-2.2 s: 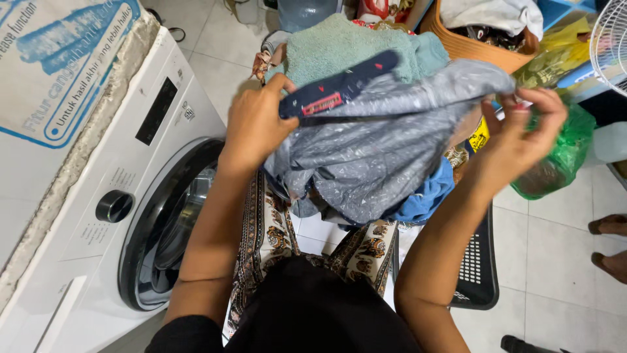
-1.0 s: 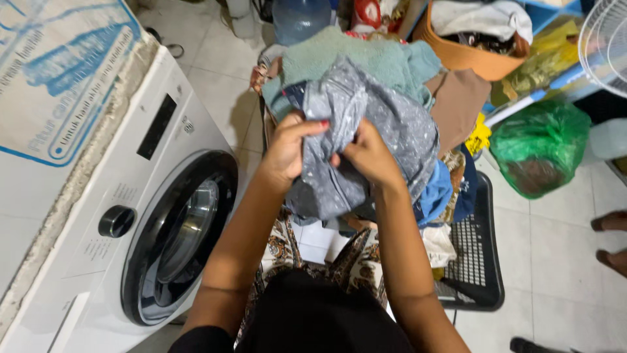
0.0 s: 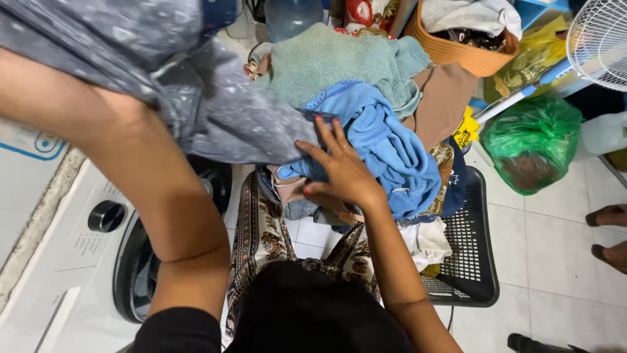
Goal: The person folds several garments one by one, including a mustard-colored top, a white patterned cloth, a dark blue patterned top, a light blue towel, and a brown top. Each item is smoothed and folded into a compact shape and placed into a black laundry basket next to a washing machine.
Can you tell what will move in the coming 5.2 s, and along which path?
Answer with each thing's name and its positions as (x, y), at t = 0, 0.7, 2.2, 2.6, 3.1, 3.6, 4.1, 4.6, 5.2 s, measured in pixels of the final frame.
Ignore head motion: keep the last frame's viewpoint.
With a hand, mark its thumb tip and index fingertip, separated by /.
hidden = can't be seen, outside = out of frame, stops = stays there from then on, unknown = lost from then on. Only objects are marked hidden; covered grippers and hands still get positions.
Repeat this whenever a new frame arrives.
navy patterned shirt with grey inside: (167, 83) (333, 172) (361, 107) (306, 141) (302, 142) (300, 138) (292, 132) (167, 79) (335, 150)
left hand: (16, 8)/outside (341, 141)/(339, 107) (257, 78)/(264, 47) (311, 112)/(298, 62) (277, 110)/(277, 104) (272, 96)/(286, 109) (233, 75)/(242, 76) (307, 55)/(312, 44) (343, 134)/(353, 113)
right hand: (307, 187)/(301, 133) (373, 145)/(383, 117) (543, 37)/(554, 26) (324, 110)/(328, 111) (363, 80)/(369, 69) (310, 124)/(309, 125) (378, 113)/(386, 94) (324, 152)/(352, 82) (400, 119)/(396, 108)

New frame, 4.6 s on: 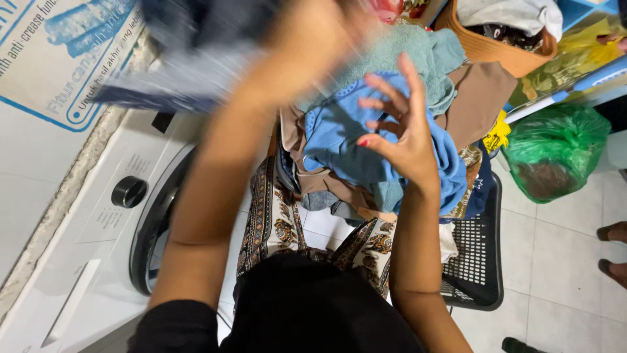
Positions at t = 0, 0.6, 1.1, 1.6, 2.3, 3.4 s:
navy patterned shirt with grey inside: (206, 54) (365, 143) (377, 121) (401, 126) (413, 138) (465, 202)
left hand: (359, 40)/(360, 27) (376, 127)/(389, 105) (381, 110)/(395, 82) (379, 141)/(380, 97) (376, 109)/(389, 113) (468, 199)/(479, 180)
right hand: (357, 145)/(395, 72) (439, 116)/(435, 104) (369, 128)/(367, 117) (572, 107)/(580, 103) (384, 162)/(382, 155) (469, 216)/(497, 189)

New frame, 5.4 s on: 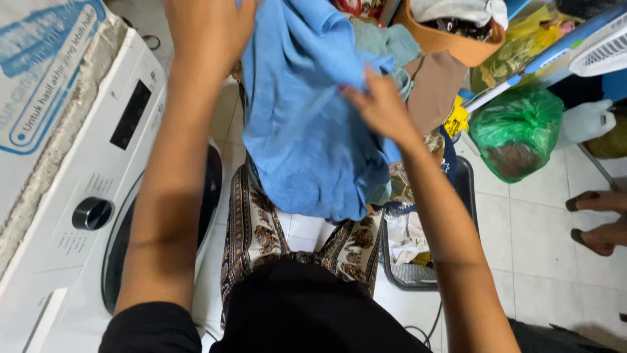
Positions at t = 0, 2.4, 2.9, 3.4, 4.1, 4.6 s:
bright blue garment: (313, 113) (311, 79) (362, 128) (535, 172) (396, 229) (396, 229)
pale teal towel: (382, 44) (382, 44) (382, 44) (382, 44) (325, 86) (278, 105)
right hand: (336, 94)/(336, 80) (470, 2)/outside (408, 67)/outside (542, 173)/(604, 146) (326, 129)/(327, 129) (336, 138)/(342, 90)

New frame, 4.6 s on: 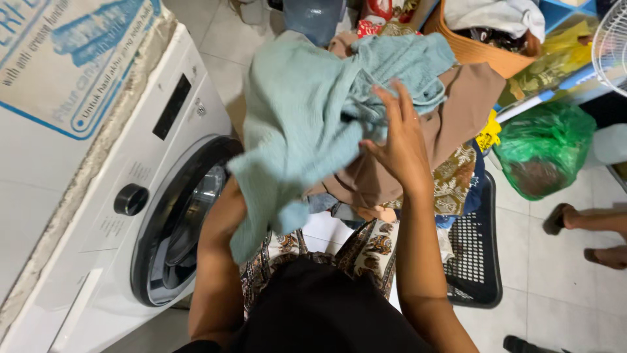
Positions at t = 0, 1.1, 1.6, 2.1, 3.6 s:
pale teal towel: (318, 108) (383, 93) (338, 93) (434, 95) (402, 114)
left hand: (265, 191)/(272, 171) (353, 112)/(353, 71) (236, 12)/outside (285, 23)/outside (363, 101)/(369, 84)
right hand: (367, 143)/(379, 95) (396, 110)/(417, 73) (378, 100)/(375, 73) (618, 47)/outside (410, 201)/(375, 173)

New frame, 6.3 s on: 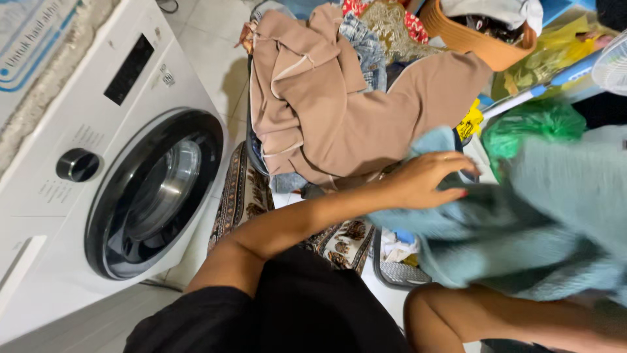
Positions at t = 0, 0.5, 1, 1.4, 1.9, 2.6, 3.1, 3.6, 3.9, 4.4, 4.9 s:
pale teal towel: (519, 221) (467, 229) (410, 226) stops
brown top: (343, 108) (343, 108) (343, 108) (348, 99) (274, 80) (332, 95) (325, 101) (331, 92) (348, 117) (360, 116) (372, 115)
left hand: (462, 197)/(481, 175) (381, 145)/(386, 136) (269, 102)/(269, 97) (281, 113)/(287, 113) (228, 7)/outside (281, 95)/(269, 60) (311, 120)/(310, 117) (357, 106)/(358, 56) (333, 79)/(348, 56) (320, 94)/(339, 81) (334, 43)/(305, 4)
right hand: (626, 245)/outside (486, 197)/(518, 189) (356, 84)/(357, 88) (310, 116)/(315, 120) (295, 155)/(333, 108) (375, 112)/(364, 82) (324, 150)/(323, 133) (389, 103)/(385, 75) (396, 112)/(399, 90) (431, 104)/(473, 74) (435, 110)/(417, 84)

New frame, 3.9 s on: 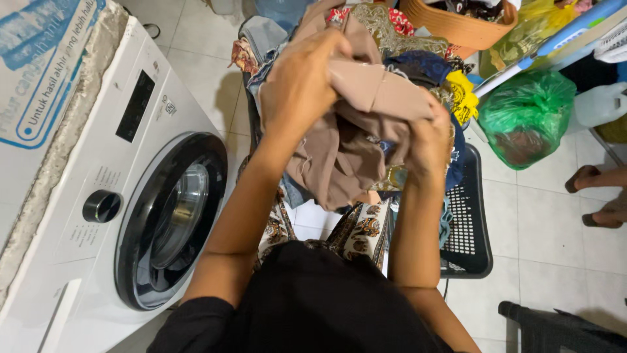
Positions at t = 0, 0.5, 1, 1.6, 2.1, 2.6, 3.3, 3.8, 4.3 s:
brown top: (348, 118) (358, 115) (371, 112) (342, 122) (351, 116) (461, 41) (350, 66) (345, 87) (346, 90)
left hand: (329, 83)/(340, 59) (317, 99)/(333, 83) (327, 50)/(294, 16) (318, 104)/(320, 94) (354, 168)/(350, 112) (325, 19)/outside (342, 102)/(351, 106) (318, 150)/(327, 135) (341, 154)/(338, 125)
right hand: (396, 107)/(395, 84) (428, 94)/(465, 60) (434, 99)/(413, 76) (438, 116)/(443, 108) (361, 156)/(357, 149) (614, 90)/(623, 82) (383, 116)/(398, 101) (395, 128)/(387, 112) (389, 162)/(390, 154)

